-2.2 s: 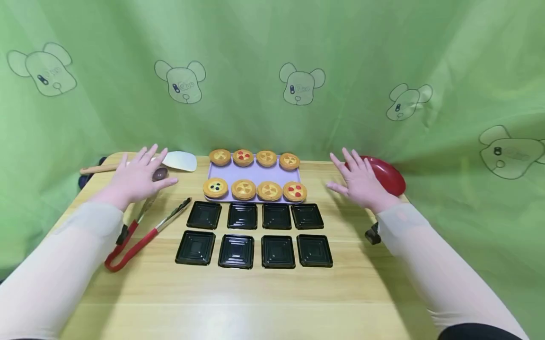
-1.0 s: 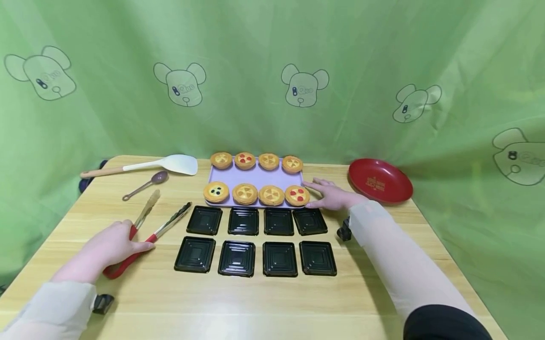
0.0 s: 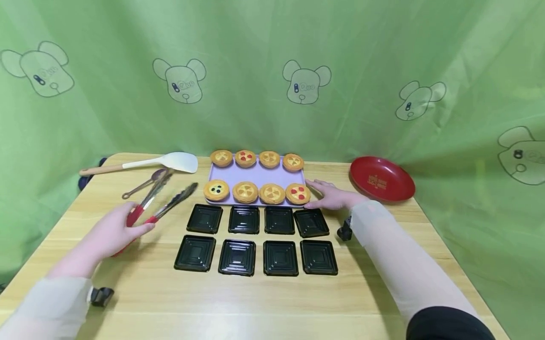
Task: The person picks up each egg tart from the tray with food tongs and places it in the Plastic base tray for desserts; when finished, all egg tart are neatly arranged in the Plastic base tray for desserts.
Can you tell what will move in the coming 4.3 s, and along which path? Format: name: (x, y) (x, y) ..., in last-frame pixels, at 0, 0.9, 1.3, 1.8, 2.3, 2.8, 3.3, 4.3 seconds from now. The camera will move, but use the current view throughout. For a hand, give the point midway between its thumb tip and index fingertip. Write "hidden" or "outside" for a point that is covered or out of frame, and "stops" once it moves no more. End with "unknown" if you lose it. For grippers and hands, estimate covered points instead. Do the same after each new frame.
red-handled metal tongs: (149, 212) (184, 197) (185, 197) (164, 210) (165, 222) (165, 215) (195, 193) (214, 194)
egg tart with blueberries: (216, 190) (216, 190) (217, 190) (204, 199) (204, 215) stops
left hand: (166, 216) (196, 201) (197, 199) (177, 211) (178, 223) (177, 215) (206, 197) (226, 197)

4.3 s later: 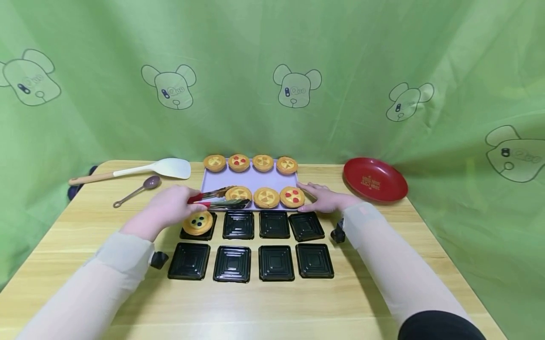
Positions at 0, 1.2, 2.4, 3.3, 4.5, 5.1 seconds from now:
red-handled metal tongs: (207, 200) (203, 221) (239, 196) (239, 199) (243, 219) (257, 196)
egg tart with yellow fruit: (238, 196) (239, 219) stops
egg tart with yellow fruit: (267, 197) (267, 197) (267, 197) (268, 197) (275, 219) (277, 220)
left hand: (219, 202) (216, 221) (249, 204) (249, 205) (253, 226) (268, 204)

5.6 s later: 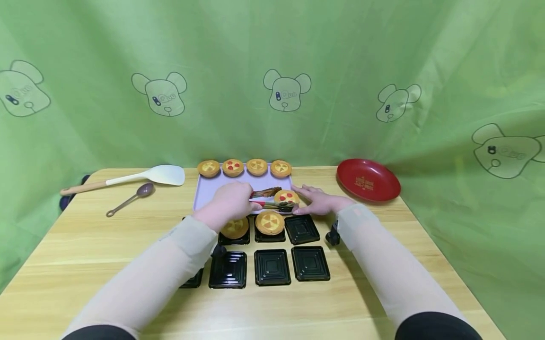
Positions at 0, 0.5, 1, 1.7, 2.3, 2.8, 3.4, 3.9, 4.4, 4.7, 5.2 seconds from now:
red-handled metal tongs: (258, 200) (258, 198) (264, 214) (273, 220) (215, 178) (184, 177) (189, 175) (185, 173) (156, 193) (143, 230) (131, 286)
egg tart with red fruit: (287, 199) (287, 197) (298, 214) (302, 225) stops
egg tart with yellow fruit: (209, 168) (209, 168) (209, 168) (209, 168) (209, 168) (209, 168) (211, 168) (207, 166) (195, 179) (191, 212) (185, 262)
left hand: (269, 205) (269, 204) (273, 220) (282, 228) (229, 183) (196, 184) (201, 184) (196, 182) (172, 192) (156, 229) (143, 284)

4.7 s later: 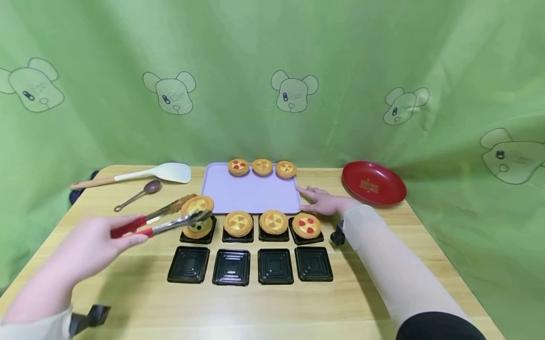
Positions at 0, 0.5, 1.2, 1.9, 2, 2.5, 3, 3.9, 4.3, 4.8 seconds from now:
red-handled metal tongs: (151, 225) (138, 280) (134, 255) (194, 168) (200, 170) (219, 174) (220, 175) (196, 210) (180, 256) (179, 261)
egg tart with yellow fruit: (198, 209) (190, 258) (187, 262) stops
egg tart with red fruit: (238, 166) (238, 166) (238, 166) (238, 166) (238, 166) (238, 166) (239, 168) (239, 199) (227, 249) (224, 252)
left hand: (163, 224) (149, 279) (148, 251) (205, 176) (210, 177) (225, 182) (228, 181) (204, 210) (188, 256) (186, 261)

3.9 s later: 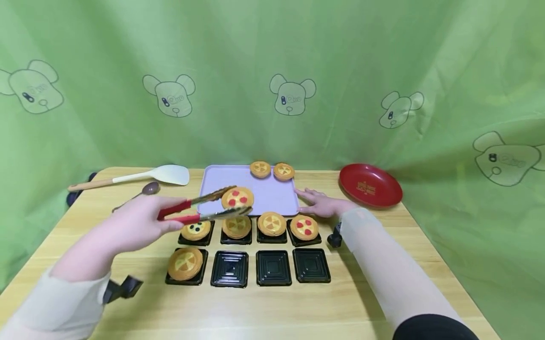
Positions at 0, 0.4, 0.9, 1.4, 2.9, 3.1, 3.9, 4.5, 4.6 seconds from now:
red-handled metal tongs: (195, 211) (179, 257) (177, 262) (180, 263) (197, 185) (211, 175) (241, 173) (235, 174) (233, 175)
egg tart with red fruit: (238, 200) (226, 250) (222, 253) (222, 253) (230, 261) stops
left hand: (203, 211) (187, 257) (184, 262) (187, 263) (203, 187) (218, 176) (249, 176) (244, 175) (241, 176)

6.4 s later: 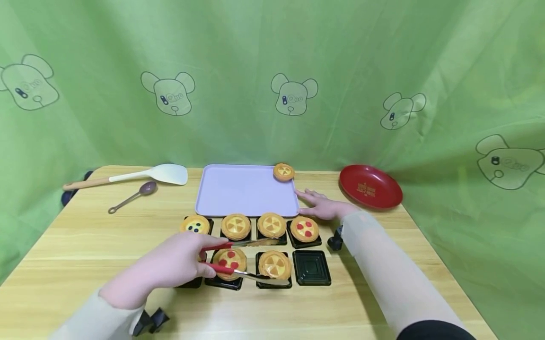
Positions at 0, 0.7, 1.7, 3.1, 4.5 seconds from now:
red-handled metal tongs: (233, 258) (238, 180) (261, 178) (255, 209) (276, 257)
egg tart with yellow fruit: (284, 172) (284, 172) (285, 172) (295, 204) (314, 264)
left hand: (238, 254) (244, 181) (271, 181) (261, 213) (281, 256)

